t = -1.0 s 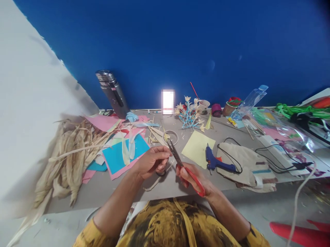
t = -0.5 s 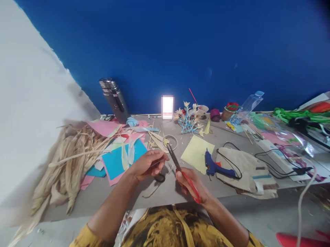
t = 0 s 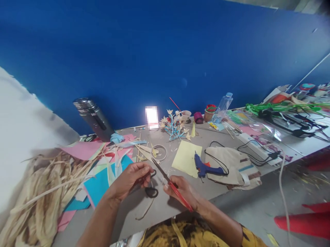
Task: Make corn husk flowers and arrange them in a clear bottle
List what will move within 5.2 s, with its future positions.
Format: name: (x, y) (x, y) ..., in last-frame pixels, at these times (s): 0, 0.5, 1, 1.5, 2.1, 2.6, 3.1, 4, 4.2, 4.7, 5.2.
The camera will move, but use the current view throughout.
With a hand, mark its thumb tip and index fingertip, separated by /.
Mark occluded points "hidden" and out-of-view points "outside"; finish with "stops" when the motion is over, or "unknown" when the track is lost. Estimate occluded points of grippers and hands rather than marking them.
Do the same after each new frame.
red-handled scissors: (171, 184) (171, 186) (171, 187) (170, 186) (176, 185) (226, 151) (221, 153) (227, 158) stops
small thin husk strip: (159, 178) (160, 182) (161, 183) (160, 183) (163, 181) hidden hidden (171, 152) (167, 157) (166, 157) (163, 157)
left hand: (152, 168)/(152, 174) (155, 173)/(151, 178) (157, 173)/(153, 178) (157, 173)/(154, 179) (155, 171)/(154, 176) (158, 144)/(159, 146) (168, 135)/(165, 133) (173, 147)/(169, 150) (169, 146)/(166, 149) (166, 149)/(164, 149) (165, 151)/(165, 147)
right hand: (161, 187)/(176, 191) (164, 190)/(175, 192) (163, 194)/(175, 193) (161, 191)/(173, 192) (170, 194)/(182, 193) (222, 154)/(227, 155) (223, 155)/(226, 156) (169, 154)/(171, 155) (168, 160)/(170, 162) (165, 163)/(168, 166) (161, 162)/(164, 165)

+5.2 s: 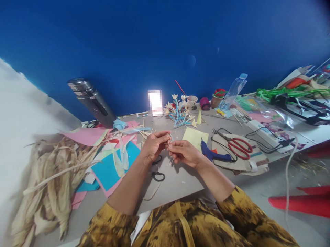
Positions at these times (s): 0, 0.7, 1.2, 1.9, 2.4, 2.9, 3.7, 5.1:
small thin husk strip: (169, 143) (170, 152) (172, 157) hidden hidden hidden hidden hidden
thin tape roll: (165, 138) (165, 138) (165, 138) (165, 138) (165, 138) (157, 131) (149, 126) (160, 127)
broad pale corn husk leaf: (119, 164) (119, 164) (119, 164) (119, 164) (119, 164) (119, 164) (119, 164) (144, 178)
left hand: (172, 137)/(171, 133) (170, 140)/(166, 137) (171, 146)/(166, 145) (171, 153)/(170, 149) (156, 144)/(161, 143) (153, 141)/(156, 141) (147, 135)/(150, 134) (143, 168)/(138, 177)
right hand: (168, 148)/(170, 151) (170, 155)/(172, 159) (173, 158)/(175, 163) (181, 159)/(182, 162) (183, 162)/(185, 167) (181, 164)/(183, 169) (179, 160)/(181, 165) (169, 163)/(169, 169)

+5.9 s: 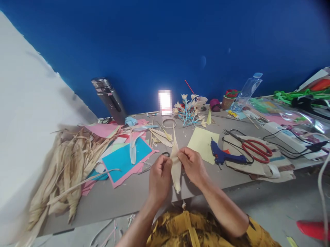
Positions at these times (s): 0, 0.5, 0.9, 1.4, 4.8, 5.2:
broad pale corn husk leaf: (176, 165) (176, 159) (175, 163) (176, 161) hidden (169, 146)
left hand: (171, 160)/(170, 169) (170, 159)/(170, 166) (171, 147)/(173, 155) (169, 147)/(170, 151) unknown

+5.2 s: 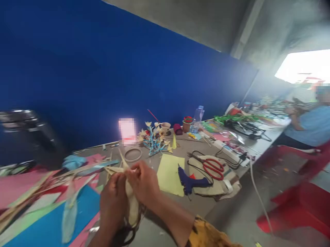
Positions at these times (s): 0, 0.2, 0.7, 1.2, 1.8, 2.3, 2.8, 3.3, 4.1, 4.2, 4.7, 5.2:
broad pale corn husk leaf: (130, 192) (131, 197) (129, 199) (136, 200) (140, 193) (137, 189) (139, 188) (134, 181) (131, 182) (134, 182) (135, 180) (129, 183)
left hand: (122, 175)/(126, 180) (125, 176)/(128, 182) (123, 175)/(125, 179) (131, 175)/(129, 188) (135, 179)/(132, 187) (131, 179)/(132, 187) (139, 181)/(136, 190) (129, 176)/(127, 187) (128, 178)/(128, 181) (128, 178)/(127, 184) (130, 179)/(128, 184) (127, 176)/(127, 180)
right hand: (127, 171)/(130, 172) (131, 171)/(130, 175) (128, 175)/(127, 179) (134, 171)/(133, 176) (141, 165)/(139, 169) (142, 163)/(139, 166) (145, 161)/(143, 163) (134, 170)/(136, 180) (130, 177)/(135, 178) (136, 176)/(139, 184) (138, 175)/(142, 186) (133, 181)/(136, 192)

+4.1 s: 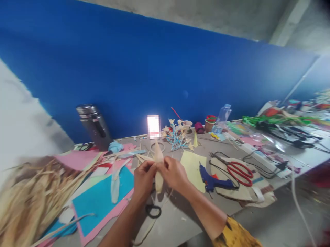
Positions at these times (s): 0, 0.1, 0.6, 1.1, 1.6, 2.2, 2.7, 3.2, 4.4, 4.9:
broad pale corn husk leaf: (159, 168) (161, 169) (162, 168) (157, 169) (158, 180) (160, 183) (157, 182) stops
clear plastic bottle: (222, 119) (222, 119) (222, 119) (222, 119) (222, 119) (209, 122) (198, 125) (160, 150) (131, 129) (142, 128)
light blue bottle cap: (228, 106) (228, 106) (228, 106) (228, 106) (228, 106) (218, 101) (210, 97) hidden hidden hidden
left hand: (158, 164)/(157, 167) (157, 165)/(156, 169) (158, 165)/(157, 169) (157, 162)/(156, 166) (158, 167)/(160, 166) (160, 169)/(161, 169) (170, 165)/(158, 150) (161, 165)/(152, 149) (143, 136)/(132, 127) (149, 133)/(140, 126)
right hand: (159, 164)/(162, 166) (163, 164)/(166, 171) (164, 164)/(168, 173) (160, 168)/(163, 177) (199, 141)/(198, 138) unknown

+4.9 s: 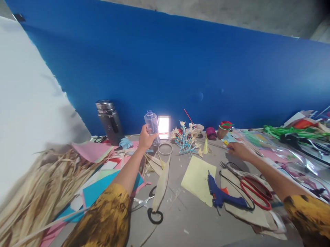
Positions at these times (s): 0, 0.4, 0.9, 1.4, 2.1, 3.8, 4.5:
husk flower sprig with blue stem: hidden hidden (182, 132) (167, 84) (143, 80) (149, 103) (149, 103)
husk flower sprig with blue stem: hidden hidden hidden hidden hidden (185, 126) (129, 106)
left hand: (158, 133)/(150, 125) (156, 135)/(149, 127) (148, 143)/(145, 137) (150, 143)/(143, 134) (151, 142)/(143, 133) (154, 154)/(156, 151) (142, 125)/(142, 126)

